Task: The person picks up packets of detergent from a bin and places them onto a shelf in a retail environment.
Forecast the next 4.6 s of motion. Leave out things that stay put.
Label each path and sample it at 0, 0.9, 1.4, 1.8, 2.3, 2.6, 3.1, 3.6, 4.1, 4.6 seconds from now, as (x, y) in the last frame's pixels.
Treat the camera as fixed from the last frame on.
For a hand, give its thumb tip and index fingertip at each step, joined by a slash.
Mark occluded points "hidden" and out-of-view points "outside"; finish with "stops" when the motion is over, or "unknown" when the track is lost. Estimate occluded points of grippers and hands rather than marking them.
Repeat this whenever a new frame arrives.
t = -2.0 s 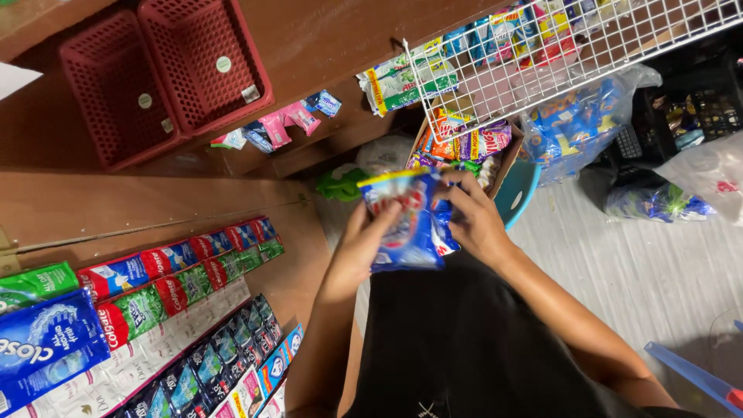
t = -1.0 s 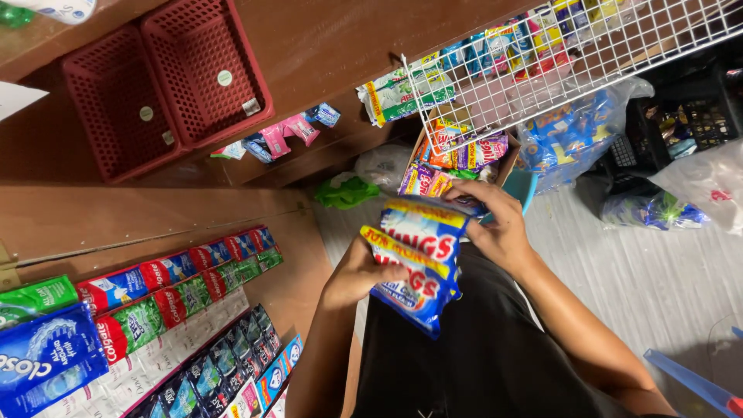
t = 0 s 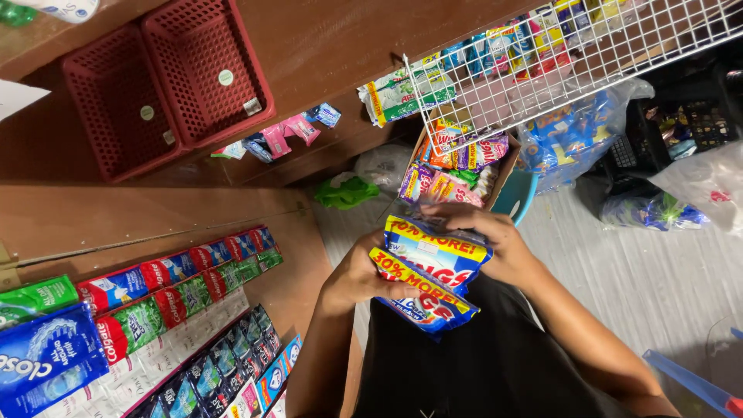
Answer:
blue Wings detergent sachet strip: (430, 273) (418, 233) (371, 214) (370, 230) (372, 229) (399, 232) (434, 241) (413, 211) (391, 189) (399, 201)
left hand: (414, 294)/(426, 249) (406, 217)/(399, 199) (310, 192)/(330, 177) (320, 213)/(320, 184) (335, 219)/(347, 194) (364, 207)/(391, 188) (399, 224)/(395, 199) (396, 207)/(361, 193) (353, 209)/(327, 192) (379, 199)/(385, 181)
right hand: (447, 254)/(444, 230) (451, 212)/(439, 194) (438, 274)/(426, 250) (461, 243)/(450, 212) (468, 231)/(462, 198) (432, 205)/(434, 174) (455, 206)/(423, 166) (435, 223)/(435, 184) (392, 199)/(413, 132) (377, 205)/(387, 137)

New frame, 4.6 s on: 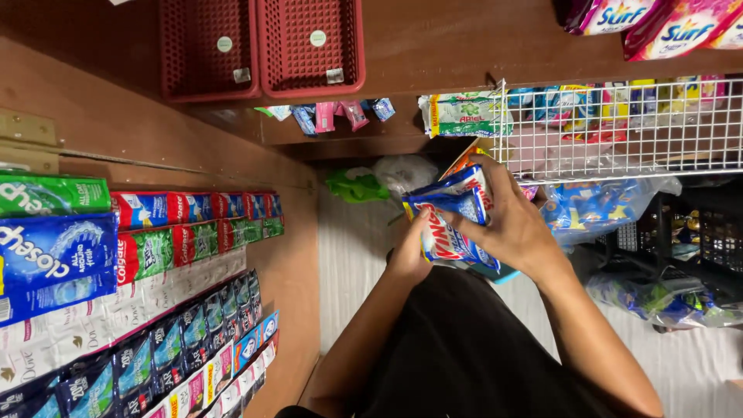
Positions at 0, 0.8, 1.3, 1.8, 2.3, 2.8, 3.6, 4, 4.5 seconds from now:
blue Wings detergent sachet strip: (453, 221) (461, 221) (471, 276) (445, 231) (435, 228) (407, 241) (556, 3) outside (550, 10)
left hand: (427, 211)/(435, 194) (432, 210)/(424, 188) (461, 258)/(471, 218) (413, 220)/(445, 218) (424, 222)/(413, 208) (411, 235)/(399, 220) outside outside (534, 31)/outside
right hand: (445, 220)/(475, 157) (495, 195)/(490, 186) (478, 281)/(460, 217) (453, 236)/(453, 208) (446, 225)/(436, 220) (420, 237)/(410, 243) (553, 23)/outside (556, 25)/outside (559, 46)/outside

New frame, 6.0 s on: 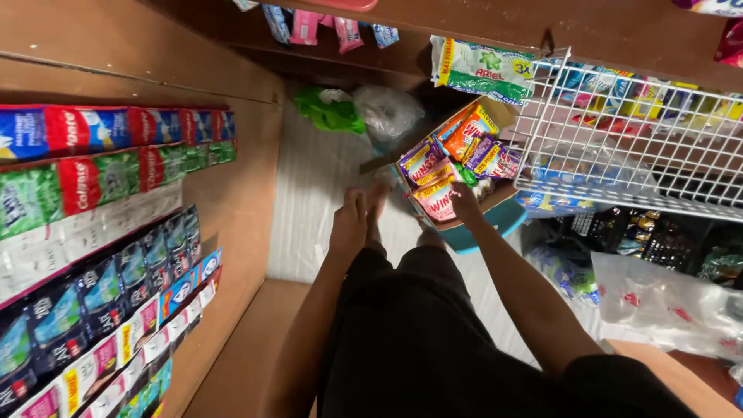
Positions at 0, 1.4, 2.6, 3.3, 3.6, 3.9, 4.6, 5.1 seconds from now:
purple Wings detergent sachet strip: (493, 159) (471, 148) (504, 151) (477, 190) (462, 207) (455, 222) (419, 220) (418, 219)
left hand: (366, 200)/(362, 193) (412, 288)/(405, 274) (393, 239)/(390, 227) (411, 243)/(408, 230) (453, 253)/(445, 227) (474, 274)/(479, 253) (414, 224)/(420, 198) (360, 183)/(380, 172)
right hand: (450, 192)/(448, 186) (471, 177)/(481, 151) (485, 179)/(502, 156) (508, 196)/(509, 192) (515, 226)/(513, 224) (514, 261)/(513, 259) (478, 326)/(466, 295) (512, 328)/(489, 278)

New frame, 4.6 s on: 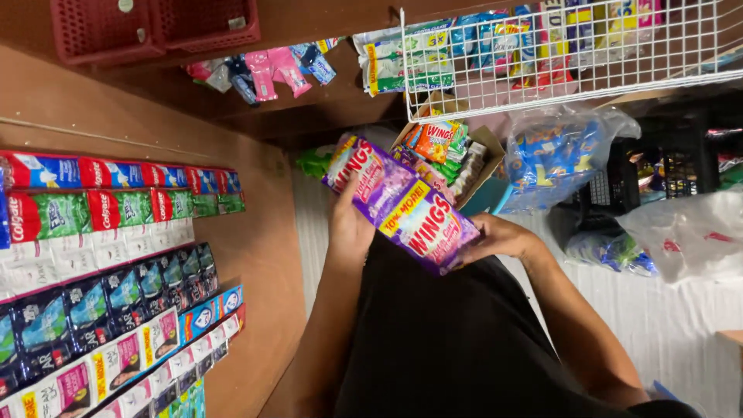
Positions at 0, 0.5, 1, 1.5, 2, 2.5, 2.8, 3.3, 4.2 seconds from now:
purple Wings detergent sachet strip: (401, 203) (401, 204) (405, 201) (418, 187) (420, 213) (420, 206) (435, 210) (415, 188) (445, 208)
left hand: (357, 174)/(360, 157) (326, 175)/(340, 161) (299, 171)/(308, 154) (302, 172)/(308, 153) (309, 175)/(318, 154) (320, 172)/(335, 154) (302, 171)/(310, 153) (278, 165)/(280, 144) (302, 170)/(309, 155)
right hand: (461, 261)/(444, 240) (478, 241)/(450, 210) (503, 238)/(478, 214) (496, 216)/(474, 190) (499, 229)/(479, 209) (506, 253)/(466, 201) (527, 258)/(497, 230) (542, 236)/(518, 201) (550, 224)/(533, 191)

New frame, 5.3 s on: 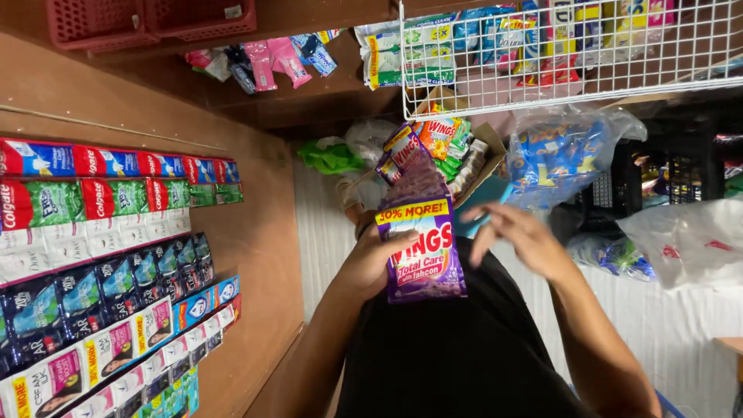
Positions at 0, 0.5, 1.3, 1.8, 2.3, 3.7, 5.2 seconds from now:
purple Wings detergent sachet strip: (418, 232) (416, 235) (441, 227) (425, 225) (428, 208) (404, 213) (411, 234)
left hand: (413, 233)/(424, 217) (398, 233)/(409, 225) (424, 259)/(428, 240) (420, 229)/(402, 222) (432, 215)/(413, 180) (397, 216)/(392, 193) (406, 241)/(402, 213)
right hand: (493, 221)/(469, 217) (425, 200)/(417, 178) (436, 224)/(434, 195) (436, 224)/(429, 207) (454, 180)/(446, 172) (438, 183)/(425, 169) (430, 213)/(416, 200)

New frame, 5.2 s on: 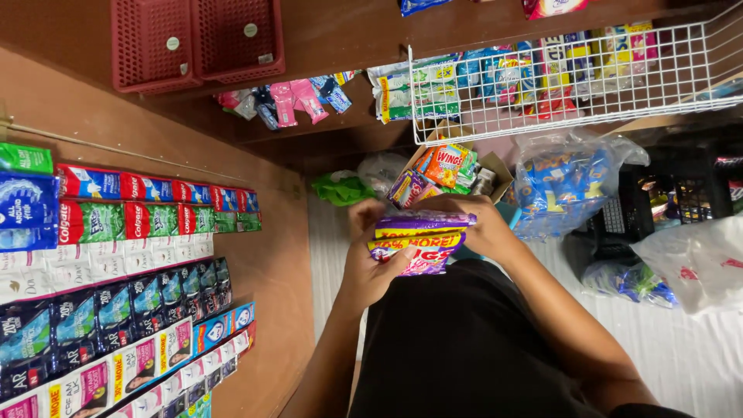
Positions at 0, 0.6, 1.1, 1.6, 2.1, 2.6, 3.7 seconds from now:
purple Wings detergent sachet strip: (418, 242) (406, 225) (410, 230) (372, 221) (392, 228) (403, 228) (402, 220)
left hand: (413, 248)/(408, 222) (387, 206)/(362, 202) (408, 227)/(396, 201) (324, 191)/(343, 185) (356, 205)/(373, 197) (348, 202)/(361, 193) (373, 213)/(343, 198)
right hand: (434, 223)/(421, 211) (418, 252)/(425, 190) (433, 210)/(430, 204) (428, 261)/(421, 251) (426, 242)/(421, 238) (434, 237)/(429, 224) (477, 266)/(455, 225)

